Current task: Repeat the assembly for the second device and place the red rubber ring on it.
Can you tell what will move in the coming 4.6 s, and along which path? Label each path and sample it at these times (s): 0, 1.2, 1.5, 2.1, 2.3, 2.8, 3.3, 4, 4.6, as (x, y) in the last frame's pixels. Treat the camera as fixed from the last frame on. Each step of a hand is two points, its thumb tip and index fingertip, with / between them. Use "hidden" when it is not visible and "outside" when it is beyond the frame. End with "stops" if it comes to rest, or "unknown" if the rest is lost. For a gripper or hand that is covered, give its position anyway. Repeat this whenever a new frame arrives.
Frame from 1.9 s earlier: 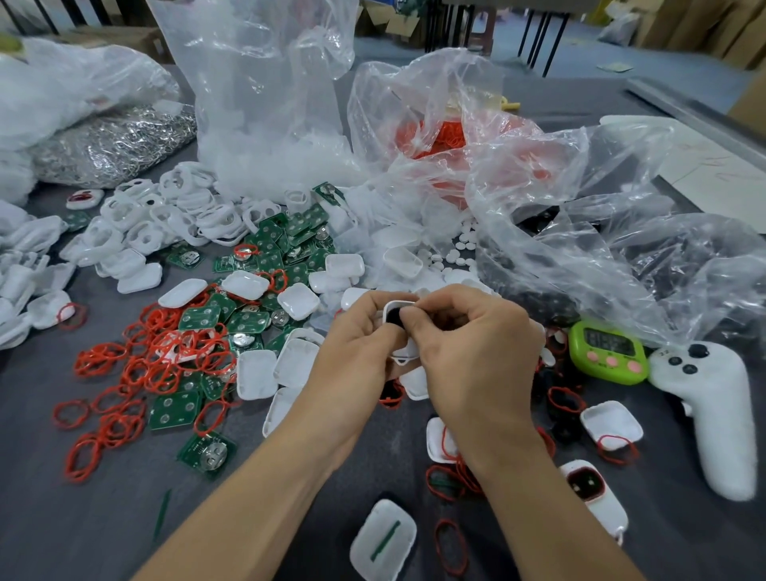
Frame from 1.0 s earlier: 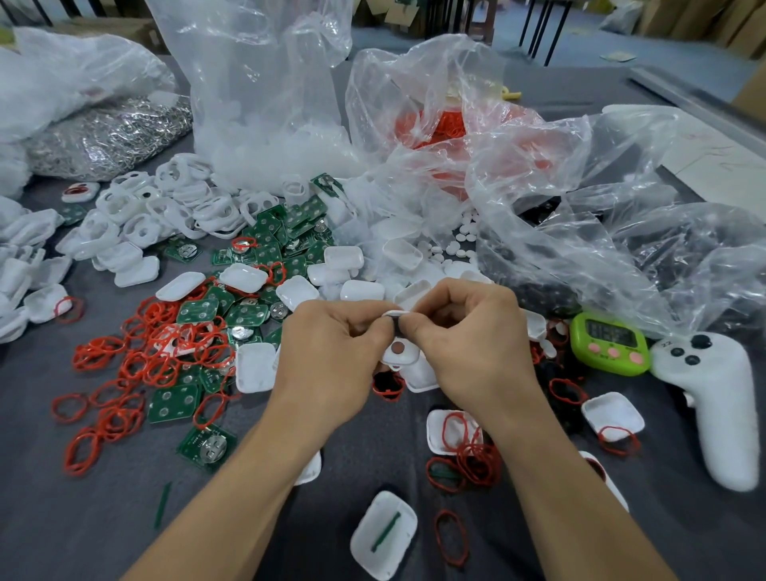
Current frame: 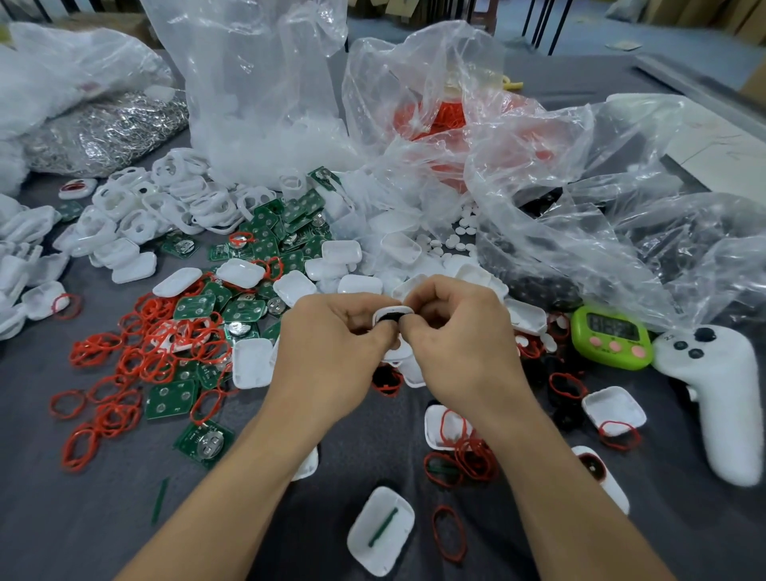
white plastic housing: (394, 331) (335, 281) (340, 299) (347, 293) (348, 302) (387, 319) (384, 316) (397, 318) (396, 324)
red rubber ring: hidden (382, 353) (376, 354) (396, 297) (408, 288) (400, 306) (390, 306) (401, 306) (401, 308)
black oval pad: (390, 319) (405, 335) hidden hidden hidden hidden hidden hidden hidden
left hand: (385, 325)/(411, 309) (350, 274)/(350, 276) (342, 255)/(348, 275) (355, 254)/(369, 269) (385, 320)/(380, 279) (397, 328)/(405, 293) (392, 324)/(405, 289) (392, 309)/(404, 285) (390, 314)/(401, 286)
right hand: (401, 316)/(401, 318) (432, 324)/(390, 305) (372, 354)/(363, 348) (404, 296)/(403, 289) (409, 298)/(405, 281) (409, 293)/(397, 290) (401, 297)/(389, 291) (412, 291)/(400, 292) (414, 294)/(402, 292)

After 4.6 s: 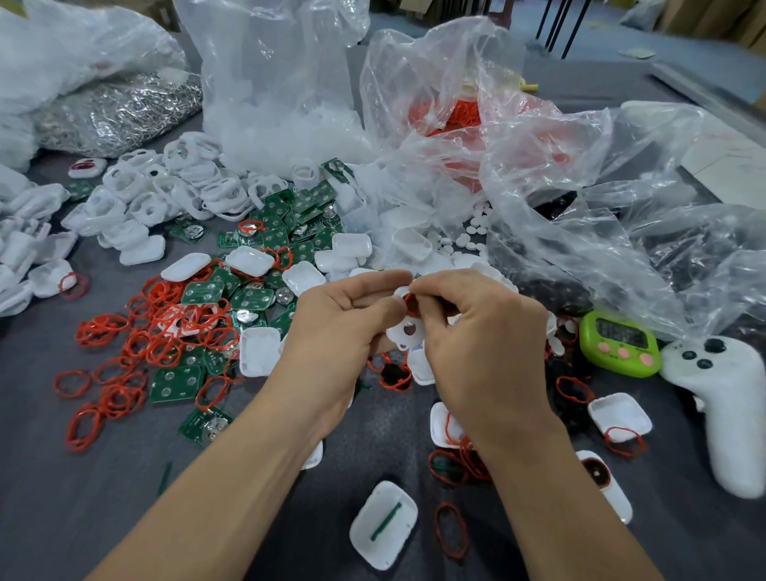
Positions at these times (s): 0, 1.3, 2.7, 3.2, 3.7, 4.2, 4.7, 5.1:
white plastic housing: (406, 320) (391, 324) (402, 327) (395, 308) (393, 317) (340, 280) (349, 287) (346, 285)
red rubber ring: (412, 304) (398, 309) (407, 313) (402, 296) (401, 303) (340, 269) (350, 276) (346, 275)
black oval pad: (393, 374) (393, 374) (393, 374) (393, 374) (393, 374) (400, 356) (408, 340) (404, 351)
left hand: (400, 310)/(413, 282) (384, 313)/(403, 300) (405, 338)/(417, 291) (394, 290)/(406, 269) (411, 307)/(413, 286) (345, 282)/(351, 260) (359, 294)/(366, 265) (357, 301)/(367, 269)
right hand: (426, 291)/(414, 287) (417, 320)/(406, 296) (419, 334)/(421, 299) (400, 293)/(391, 288) (386, 298)/(381, 277) (388, 370)/(372, 366) (418, 323)/(403, 328) (396, 351)/(392, 336)

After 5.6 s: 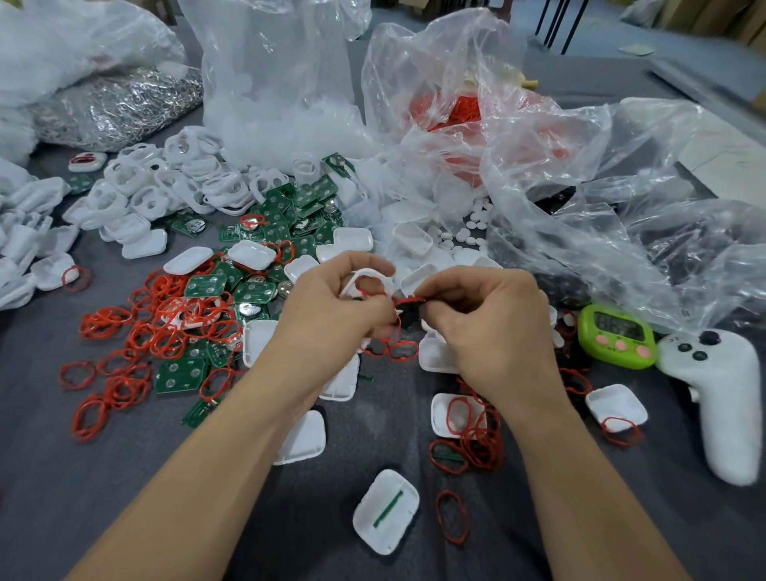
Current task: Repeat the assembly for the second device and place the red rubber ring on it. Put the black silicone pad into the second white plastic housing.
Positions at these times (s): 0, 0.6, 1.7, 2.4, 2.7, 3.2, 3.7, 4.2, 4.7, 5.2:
white plastic housing: (367, 294) (371, 308) (377, 275) (410, 298) (417, 295) (417, 305) (402, 307) (399, 310) (401, 308) (375, 292)
red rubber ring: (370, 286) (375, 305) hidden hidden hidden hidden hidden hidden hidden hidden
black oval pad: (410, 313) (419, 321) (429, 290) (418, 291) (416, 285) (414, 294) (402, 294) (398, 297) (402, 295) (377, 279)
left hand: (388, 310)/(396, 279) (410, 352)/(417, 309) (385, 267)/(393, 255) (406, 306)/(416, 267) (406, 295)/(419, 266) (410, 314)/(435, 278) (386, 298)/(413, 278) (385, 301)/(407, 279) (397, 290)/(431, 278) (368, 273)/(397, 270)
right hand: (427, 309)/(412, 298) (419, 320)/(407, 319) (424, 304)/(433, 284) (427, 290)/(428, 282) (428, 277)/(429, 278) (417, 287)/(428, 282) (404, 289)/(413, 297) (402, 289)/(419, 305) (413, 292)/(419, 297) (463, 241)/(445, 236)

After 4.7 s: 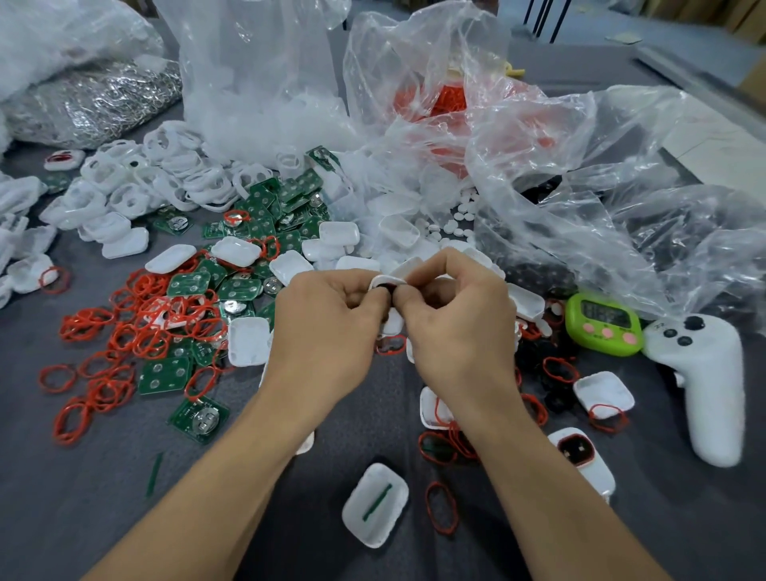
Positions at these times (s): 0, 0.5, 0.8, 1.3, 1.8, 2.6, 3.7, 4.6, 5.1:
white plastic housing: (388, 302) (361, 286) (358, 282) (358, 279) (330, 269) (376, 278) (363, 294) (350, 285) (355, 281)
red rubber ring: hidden hidden hidden hidden (338, 250) (372, 265) hidden (344, 275) (344, 279)
black oval pad: (387, 289) (363, 274) (362, 269) (358, 265) (338, 250) (372, 265) (370, 279) (344, 275) (345, 279)
small white round button: hidden hidden hidden hidden hidden (403, 295) (392, 279) (406, 278) (387, 279)
left hand: (383, 283)/(416, 270) (353, 268)/(381, 263) (353, 265)/(372, 259) (364, 272)/(373, 265) (367, 260)/(395, 230) (373, 265)/(368, 280) (366, 270)/(379, 268) (345, 254)/(378, 260) (359, 324)/(363, 268)
right hand: (399, 286)/(405, 291) (449, 233)/(430, 228) (450, 220)/(450, 218) (446, 210)/(448, 214) (426, 271)/(433, 274) (398, 279)/(408, 279) (379, 290)/(390, 277) (412, 267)/(405, 250) (406, 272)/(407, 273)

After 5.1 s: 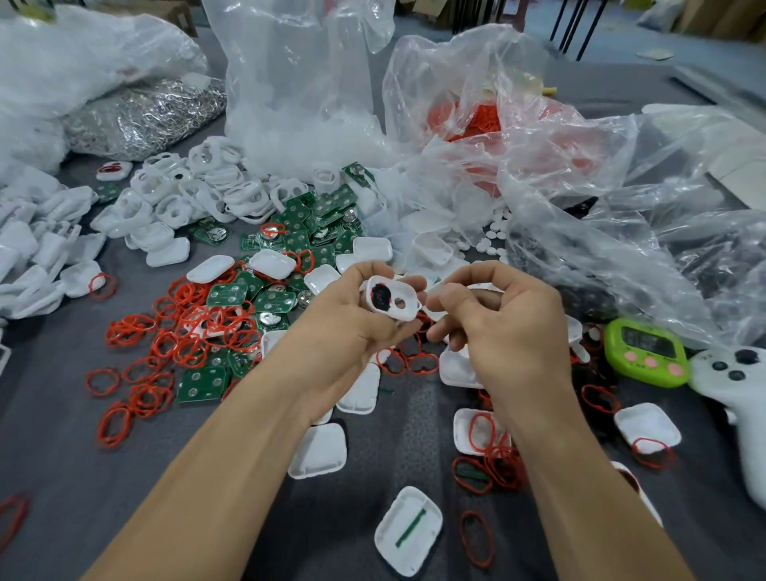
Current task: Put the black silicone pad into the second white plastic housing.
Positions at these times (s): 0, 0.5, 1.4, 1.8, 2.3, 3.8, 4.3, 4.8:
white plastic housing: (390, 298) (415, 309) (422, 307) (420, 301) (418, 293) (408, 308) (407, 312) (422, 279)
red rubber ring: (379, 296) (406, 309) (416, 310) (413, 303) (410, 292) hidden hidden (416, 270)
black oval pad: (381, 296) (407, 309) (416, 310) (413, 303) (410, 292) (396, 300) (397, 305) (416, 270)
left hand: (392, 341)/(399, 286) (423, 341)/(424, 292) (455, 327)/(437, 289) (447, 346)/(429, 281) (428, 318)/(433, 269) (401, 307)/(418, 288) (398, 310)/(420, 295) (426, 301)/(443, 263)
right hand: (443, 291)/(444, 293) (426, 295)/(428, 300) (445, 285)/(448, 310) (437, 274)/(469, 315) (436, 270)/(443, 302) (417, 299)/(432, 332) (417, 311)/(426, 335) (421, 291)/(439, 309)

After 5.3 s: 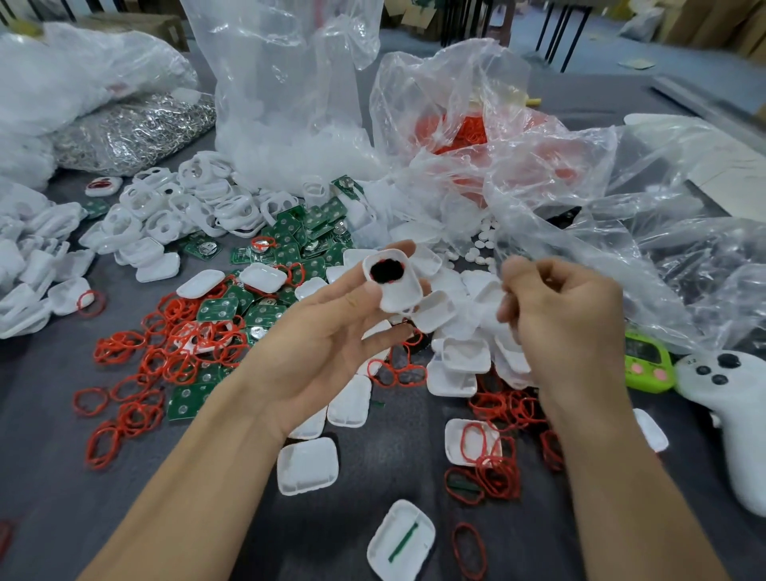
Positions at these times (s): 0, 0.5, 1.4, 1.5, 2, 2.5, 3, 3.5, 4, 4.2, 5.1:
white plastic housing: (393, 280) (361, 268) (393, 292) (398, 298) (401, 292) (401, 296) (402, 303) stops
red rubber ring: (387, 271) (358, 259) hidden hidden hidden hidden hidden hidden hidden hidden hidden
black oval pad: (387, 271) (358, 259) (390, 283) (396, 288) (396, 280) (392, 288) (396, 292) (400, 299) stops
translucent silicone pad: hidden hidden (428, 275) (418, 280) (402, 290) (415, 290) (407, 298) stops
left hand: (384, 285)/(412, 255) (344, 264)/(380, 242) (382, 289)/(410, 267) (388, 295)/(415, 276) (391, 296)/(413, 260) (401, 304)/(418, 261) (415, 327)/(419, 268) (402, 325)/(421, 277) (399, 325)/(421, 275) (397, 319)/(414, 276) (396, 310)/(415, 286)
right hand: (501, 256)/(496, 295) (500, 282)/(465, 283) (440, 267)/(437, 258) (431, 266)/(430, 257) (455, 266)/(446, 274) (429, 285)/(429, 310) (415, 299)/(425, 329) (411, 292)/(438, 337) (421, 295)/(420, 334) (418, 299)/(423, 337) (412, 301)/(409, 327)

